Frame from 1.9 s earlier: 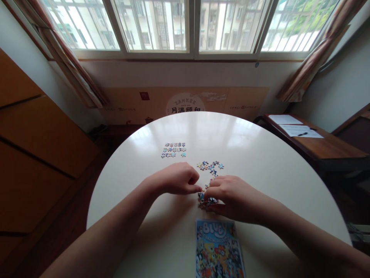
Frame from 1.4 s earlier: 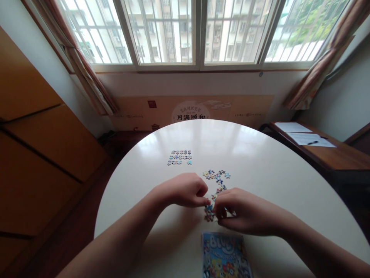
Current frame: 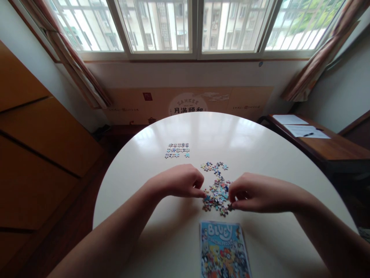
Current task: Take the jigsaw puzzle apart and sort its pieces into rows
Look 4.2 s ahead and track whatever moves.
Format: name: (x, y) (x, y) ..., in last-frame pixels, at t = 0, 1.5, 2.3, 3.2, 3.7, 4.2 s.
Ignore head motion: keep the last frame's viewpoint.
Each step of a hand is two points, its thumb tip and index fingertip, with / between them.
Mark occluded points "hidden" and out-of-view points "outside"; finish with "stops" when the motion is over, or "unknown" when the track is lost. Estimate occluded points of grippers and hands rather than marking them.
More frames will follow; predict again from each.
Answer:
left hand: (203, 198)/(195, 195) (204, 202)/(211, 200) (200, 201)/(196, 197) (200, 201)/(194, 197) (206, 191)/(193, 190) (212, 190)/(216, 190)
right hand: (237, 206)/(237, 211) (234, 195)/(223, 201) (218, 198)/(210, 197) (223, 189)/(224, 192) (237, 194)/(233, 198) (229, 196)/(220, 203)

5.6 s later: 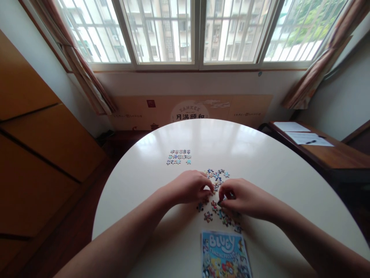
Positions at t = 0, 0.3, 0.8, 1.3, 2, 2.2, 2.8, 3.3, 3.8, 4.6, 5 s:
light blue puzzle piece: (220, 203) (224, 182) (218, 177) (182, 159) (183, 163) stops
left hand: (207, 194)/(215, 196) (212, 188)/(216, 187) (216, 180)/(217, 180) (180, 158)/(181, 158) (180, 157)/(182, 157) (169, 152)/(172, 152) (171, 162)/(178, 164) (178, 160)/(186, 162) (173, 159)/(186, 158) (173, 158)/(177, 157) (177, 163)/(180, 162)
right hand: (226, 204)/(223, 205) (225, 184)/(225, 185) (221, 180)/(219, 180) (226, 177)/(222, 176) (226, 177)/(221, 177) (226, 178)/(221, 178) stops

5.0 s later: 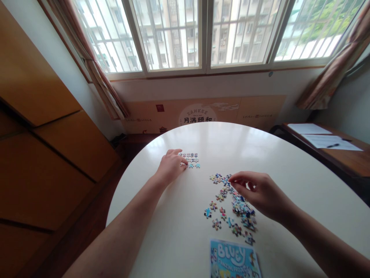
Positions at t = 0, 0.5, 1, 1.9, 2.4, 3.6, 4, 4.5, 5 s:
left hand: (184, 166)/(188, 165) (189, 167)/(193, 166) (189, 167)/(194, 165) (187, 164)/(191, 163) (191, 165)/(195, 164) (195, 166)/(198, 165) (195, 167)/(198, 165) (176, 153)/(177, 154) (184, 165)/(186, 164)

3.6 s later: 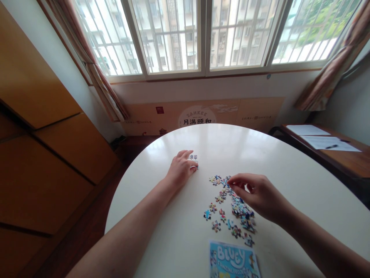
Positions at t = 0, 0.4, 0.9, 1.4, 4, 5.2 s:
left hand: (195, 168)/(198, 167) (195, 169)/(198, 167) (176, 155)/(177, 156) (184, 167)/(186, 166) (239, 267)/(220, 246) (212, 192)/(224, 195)
right hand: (233, 187)/(228, 188) (233, 187)/(228, 188) (233, 187)/(228, 187) (233, 187)/(228, 187) (240, 175)/(231, 170) (242, 185)/(229, 186)

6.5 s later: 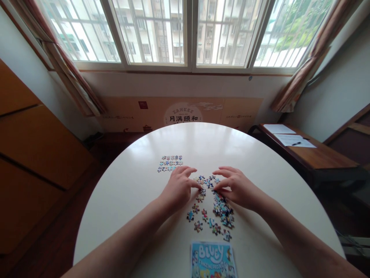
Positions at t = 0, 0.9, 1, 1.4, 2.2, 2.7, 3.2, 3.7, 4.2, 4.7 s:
dark multicolored puzzle piece: hidden hidden hidden hidden (226, 193) (211, 182) (165, 185) (154, 182) (157, 178) (157, 178)
left hand: (189, 183)/(202, 189) (193, 187)/(202, 191) (193, 189)/(204, 193) (188, 184)/(204, 189) (192, 182)/(200, 186) (210, 189)/(211, 189) (165, 187)/(165, 188) (152, 183)/(153, 183) (156, 183)/(157, 180) (156, 182)/(156, 180)
right hand: (218, 191)/(213, 193) (221, 191)/(218, 189) (221, 191)/(218, 190) (223, 190)/(221, 190) (230, 193)/(229, 194) (214, 187)/(213, 183) (222, 178)/(219, 177) (222, 179)/(220, 178) (220, 180)/(217, 180) (219, 181)/(217, 180)

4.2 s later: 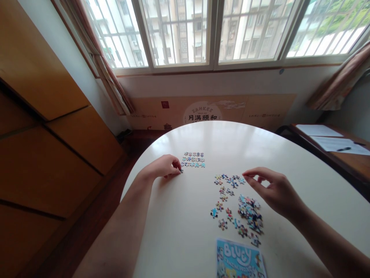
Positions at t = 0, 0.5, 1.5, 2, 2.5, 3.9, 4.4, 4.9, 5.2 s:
blue-gray patterned puzzle piece: hidden hidden hidden hidden (233, 198) (196, 181) (187, 171) stops
left hand: (180, 174)/(180, 172) (180, 174)/(179, 172) (181, 172)/(178, 168) (179, 147)/(174, 151) (180, 168)/(172, 169) (194, 182)/(198, 183) (184, 173)/(188, 173) (178, 170)/(179, 170) (177, 173)/(180, 170)
right hand: (247, 179)/(243, 178) (246, 179)/(243, 178) (234, 193)/(227, 190) (234, 194)/(231, 193) (235, 197)/(236, 199) (246, 180)/(240, 180) stops

